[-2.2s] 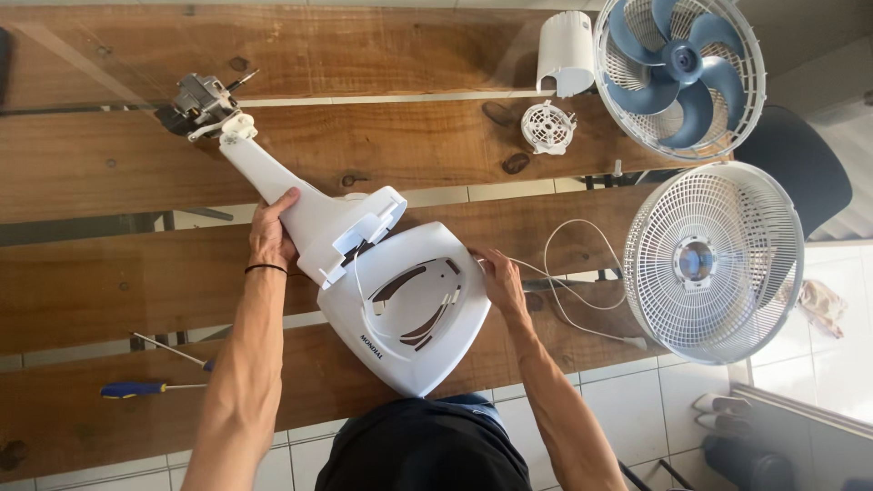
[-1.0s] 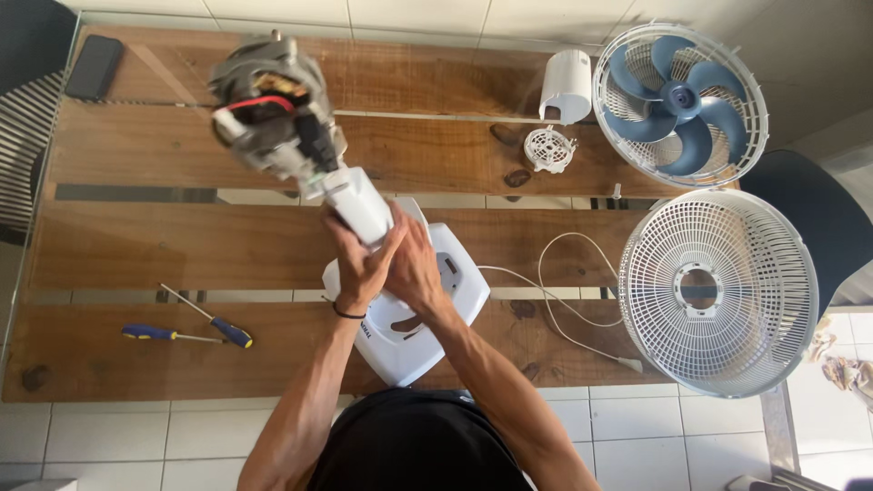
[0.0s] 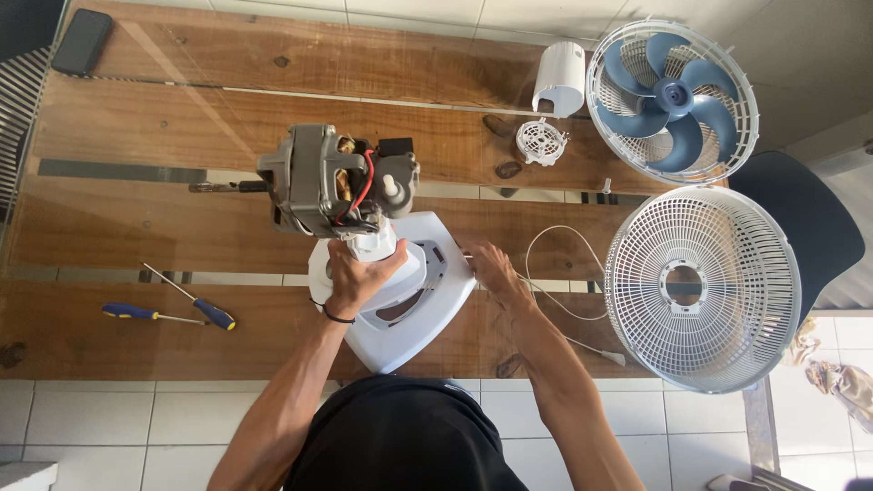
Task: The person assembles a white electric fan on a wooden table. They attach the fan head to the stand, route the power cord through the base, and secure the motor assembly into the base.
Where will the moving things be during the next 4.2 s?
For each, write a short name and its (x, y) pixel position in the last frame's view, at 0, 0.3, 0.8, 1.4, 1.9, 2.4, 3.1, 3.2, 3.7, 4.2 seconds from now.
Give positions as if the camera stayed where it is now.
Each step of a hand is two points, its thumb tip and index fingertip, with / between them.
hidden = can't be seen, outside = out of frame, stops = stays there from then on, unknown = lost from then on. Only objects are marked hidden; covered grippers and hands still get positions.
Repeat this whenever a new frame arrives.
fan motor on white neck: (348, 198) (353, 215) (363, 219) (366, 209) (365, 208) (366, 207) (369, 212) (365, 214) (363, 214) (391, 216)
white fan base: (398, 300) (391, 302) (391, 296) (396, 279) stops
white power cord: (535, 284) (538, 305) (538, 305) (545, 312) (545, 311) (551, 316) (550, 317) (550, 317) (546, 310) (539, 303)
left hand: (405, 245)/(392, 235) (411, 253)/(397, 242) (412, 248)/(397, 232) (416, 232)/(398, 222) (420, 243)/(405, 218) (421, 247)/(406, 220) (429, 245)/(416, 220) (430, 246)/(413, 222) (428, 249)/(414, 225) (436, 255)/(428, 235)
right hand: (469, 263)/(455, 239) (468, 272)/(460, 258) (442, 259)/(450, 257) (471, 288)/(481, 286) (473, 288)/(463, 273) (492, 287)/(489, 279) (467, 284)/(466, 272) (479, 282)/(475, 271) (512, 281)/(504, 272) (421, 298)/(421, 236)

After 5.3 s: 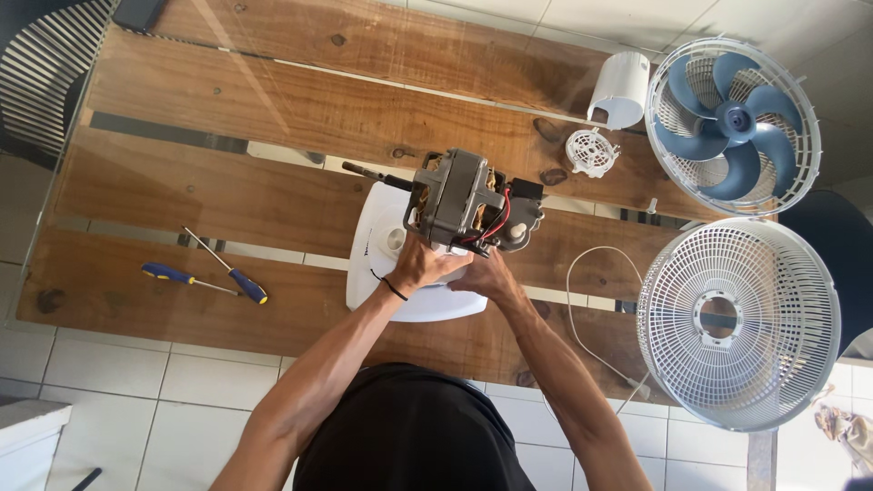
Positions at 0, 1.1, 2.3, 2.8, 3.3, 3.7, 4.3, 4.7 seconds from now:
fan motor on white neck: (458, 213) (460, 226) (486, 215) (472, 173) (470, 156) (469, 155) (451, 155) (441, 163)
white fan base: (413, 267) (421, 260) (411, 249) stops
left hand: (472, 255)/(468, 230) (389, 286)/(411, 212) (381, 274)/(413, 195) (383, 270)/(410, 188) (380, 269)/(409, 190) (382, 270)/(411, 190) stops
right hand: (449, 290)/(445, 241) (456, 290)/(460, 233) (454, 280)/(460, 247) (452, 269)/(467, 237) (448, 273)/(458, 221) stops

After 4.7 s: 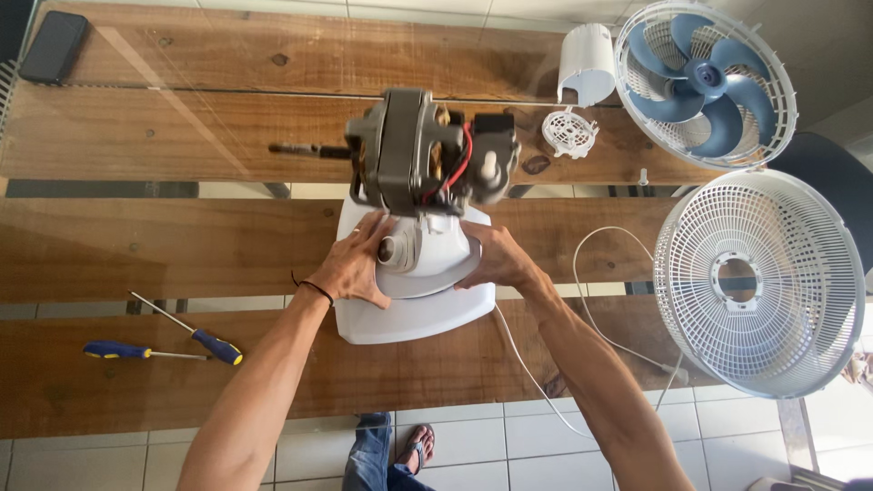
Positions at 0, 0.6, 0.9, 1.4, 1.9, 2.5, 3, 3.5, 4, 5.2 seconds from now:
fan motor on white neck: (420, 177) (435, 179) (433, 182) (446, 200) (448, 206) (456, 205) (456, 213) (453, 225) (461, 230) (449, 244)
left hand: (386, 306)/(392, 216) (385, 315)/(395, 215) (382, 315)/(383, 211) (383, 320)/(386, 218) (385, 322)/(386, 219) (387, 312)/(383, 221) (385, 311)/(386, 226) (384, 313)/(386, 227) (386, 312)/(386, 224) (381, 308)/(379, 240)
right hand: (459, 291)/(449, 236) (456, 297)/(449, 227) (461, 289)/(456, 231) (458, 290)/(460, 251) (456, 292)/(457, 251) (463, 287)/(463, 252) (465, 283)/(456, 247) (464, 284)/(456, 261) (462, 280)/(455, 264) (455, 269)/(459, 248)

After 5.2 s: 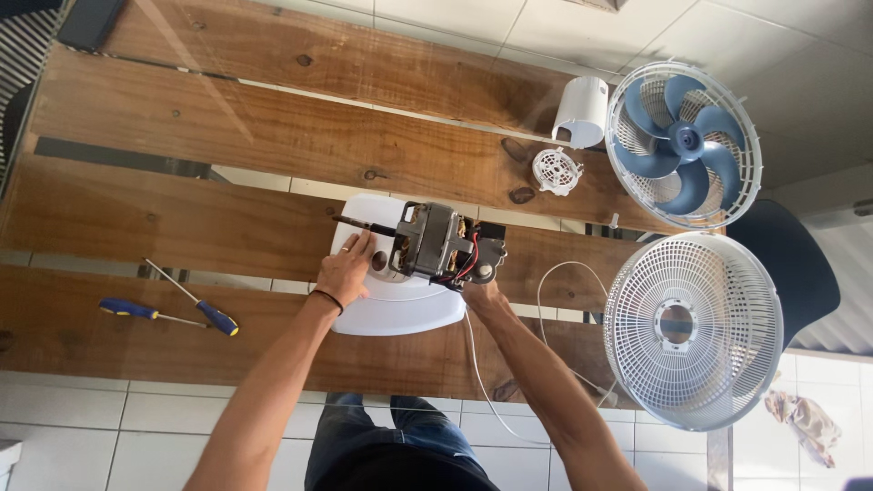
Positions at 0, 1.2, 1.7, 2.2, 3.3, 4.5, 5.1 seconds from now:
fan motor on white neck: (436, 248) (482, 167) (445, 170) (424, 192) (392, 157) (407, 180) (412, 176)
white fan base: (398, 273) (388, 236) (392, 240) (384, 237) (389, 235) (386, 221) (383, 233)
left hand: (365, 297)/(372, 235) (365, 244)/(340, 242) (365, 261)/(319, 240) (445, 235)/(438, 199) (441, 206)/(434, 189) stops
right hand: (439, 272)/(446, 253) (407, 231)/(425, 215) (398, 236)/(420, 207) (410, 238)/(420, 206) (467, 200)/(467, 201) (458, 229)/(467, 233) (442, 253)/(462, 236)

